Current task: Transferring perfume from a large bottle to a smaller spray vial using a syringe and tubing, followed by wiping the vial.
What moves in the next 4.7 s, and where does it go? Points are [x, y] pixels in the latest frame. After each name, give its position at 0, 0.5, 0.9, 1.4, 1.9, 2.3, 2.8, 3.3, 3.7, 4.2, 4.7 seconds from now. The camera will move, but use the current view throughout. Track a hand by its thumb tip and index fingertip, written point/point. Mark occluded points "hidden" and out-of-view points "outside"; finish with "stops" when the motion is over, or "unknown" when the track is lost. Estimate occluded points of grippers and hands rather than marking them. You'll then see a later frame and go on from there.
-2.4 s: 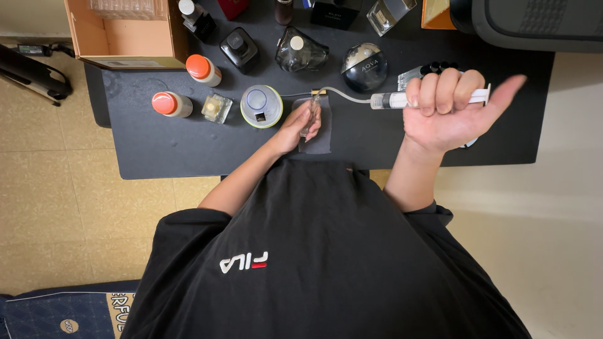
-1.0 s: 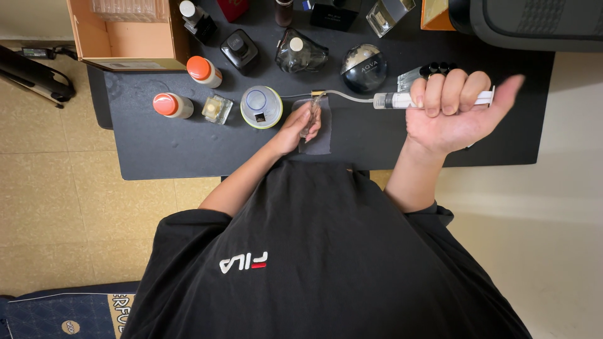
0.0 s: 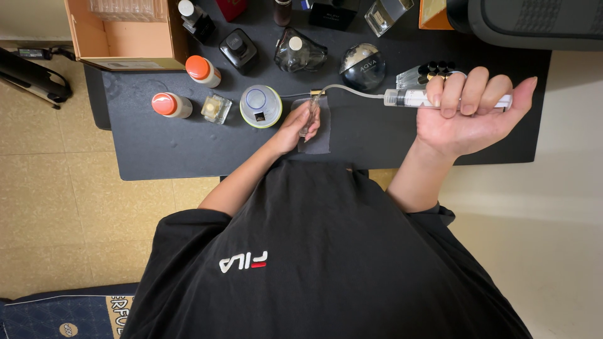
right hand: [534, 85]/[482, 116] [554, 105]/[484, 117] [538, 87]/[484, 117] [543, 91]/[486, 119] [558, 109]/[489, 118] [546, 92]/[489, 119] [550, 95]/[489, 119] [558, 107]/[489, 121] [547, 93]/[491, 117] stops

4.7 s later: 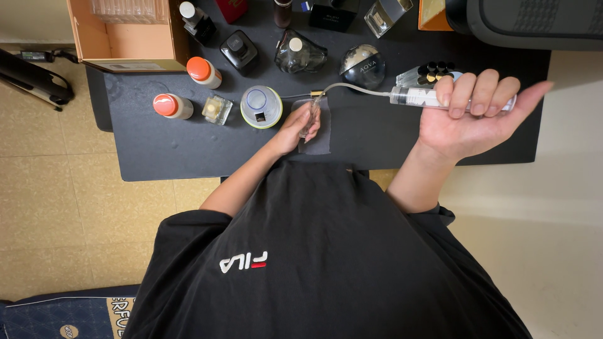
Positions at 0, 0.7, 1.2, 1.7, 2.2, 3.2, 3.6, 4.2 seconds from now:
clear plastic syringe with tubing: [435, 99] [439, 102] [440, 103] [439, 110] [439, 113] [436, 110] [440, 110] [448, 109]
right hand: [544, 92]/[491, 119] [557, 103]/[498, 124] [554, 102]/[500, 125] [558, 123]/[496, 131] [546, 112]/[493, 136] [534, 107]/[484, 121] [532, 102]/[487, 122] [551, 108]/[500, 124]

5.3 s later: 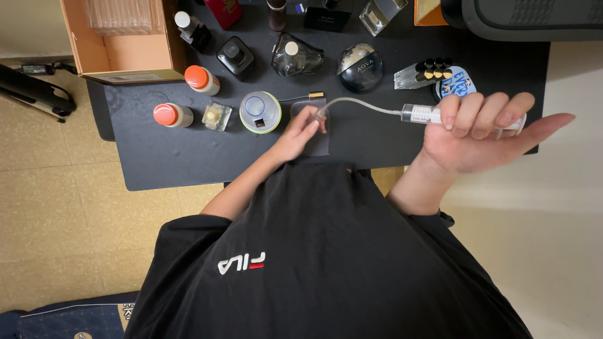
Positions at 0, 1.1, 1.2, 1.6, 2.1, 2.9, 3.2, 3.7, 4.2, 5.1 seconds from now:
clear plastic syringe with tubing: [447, 117] [457, 126] [460, 127] [462, 129] [474, 138] [374, 92] [343, 99] [343, 103] [353, 96] [371, 94]
left hand: [316, 121]/[323, 120] [310, 144]/[308, 112] [303, 150]/[302, 118] [324, 141]/[321, 111] [324, 133]/[327, 123] [238, 116]/[235, 108] [238, 115]/[234, 98] [236, 118]/[229, 99] [239, 119]/[235, 101] [267, 121]/[265, 114]
right hand: [566, 124]/[501, 131] [590, 138]/[520, 147] [594, 142]/[523, 151] outside/[530, 155] outside/[550, 167] [496, 92]/[460, 67] [427, 102]/[390, 90] [446, 112]/[392, 85] [488, 100]/[442, 35] [476, 80]/[454, 34]

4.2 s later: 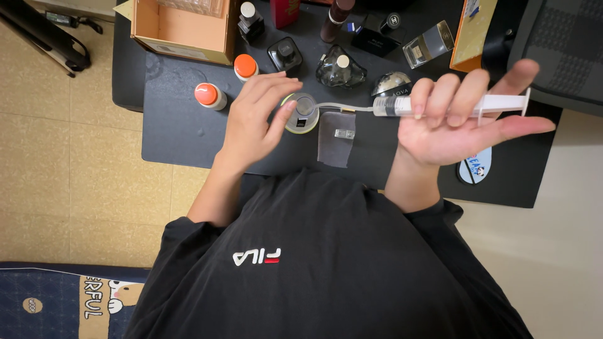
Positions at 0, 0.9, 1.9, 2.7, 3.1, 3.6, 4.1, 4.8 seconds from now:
clear plastic syringe with tubing: [423, 105] [433, 108] [475, 118] [511, 142] [544, 161] [531, 158] [520, 173] [503, 169]
left hand: [294, 104]/[297, 86] [318, 113]/[319, 105] [311, 101]/[316, 95] [332, 107]/[339, 106] [375, 122]/[384, 121] [368, 117]/[378, 114] stops
right hand: [545, 134]/[534, 67] [532, 115]/[530, 70] [590, 139]/outside outside outside/[588, 194] outside outside/[576, 221] outside/[556, 207]

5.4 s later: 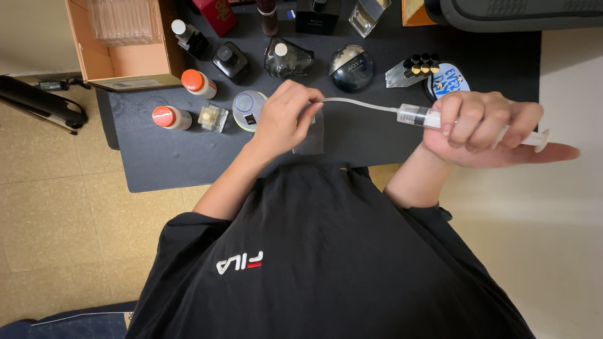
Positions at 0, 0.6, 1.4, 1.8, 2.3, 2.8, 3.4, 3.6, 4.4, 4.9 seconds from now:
clear plastic syringe with tubing: [448, 121] [424, 123] [417, 112] [418, 96] [395, 93] [395, 94] [395, 87] stops
small clear glass vial: [311, 120] [310, 117] [310, 115] [306, 112] [300, 116] stops
left hand: [315, 105]/[319, 101] [317, 113]/[318, 105] [313, 123]/[315, 109] [312, 113]/[321, 101] [296, 107]/[307, 112] stops
right hand: [576, 159]/[505, 148] [537, 154]/[472, 150] [527, 136]/[461, 135] [530, 101]/[464, 111] [480, 75]/[433, 103] [473, 77]/[433, 105] [489, 70]/[439, 97] [487, 70]/[442, 103] [477, 67]/[440, 100] [493, 67]/[447, 100]

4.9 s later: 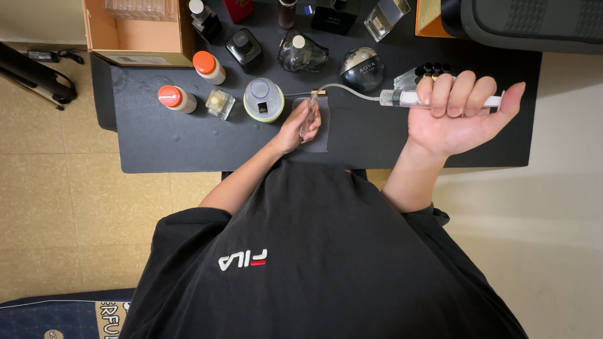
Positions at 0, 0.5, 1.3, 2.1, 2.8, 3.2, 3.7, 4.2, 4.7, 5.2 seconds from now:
right hand: [520, 89]/[470, 116] [518, 87]/[468, 116] [518, 87]/[469, 116] [520, 87]/[469, 115] [523, 89]/[470, 116] [519, 87]/[470, 117] [527, 93]/[470, 118] [516, 89]/[470, 118] [519, 86]/[472, 119] [544, 110]/[475, 117]

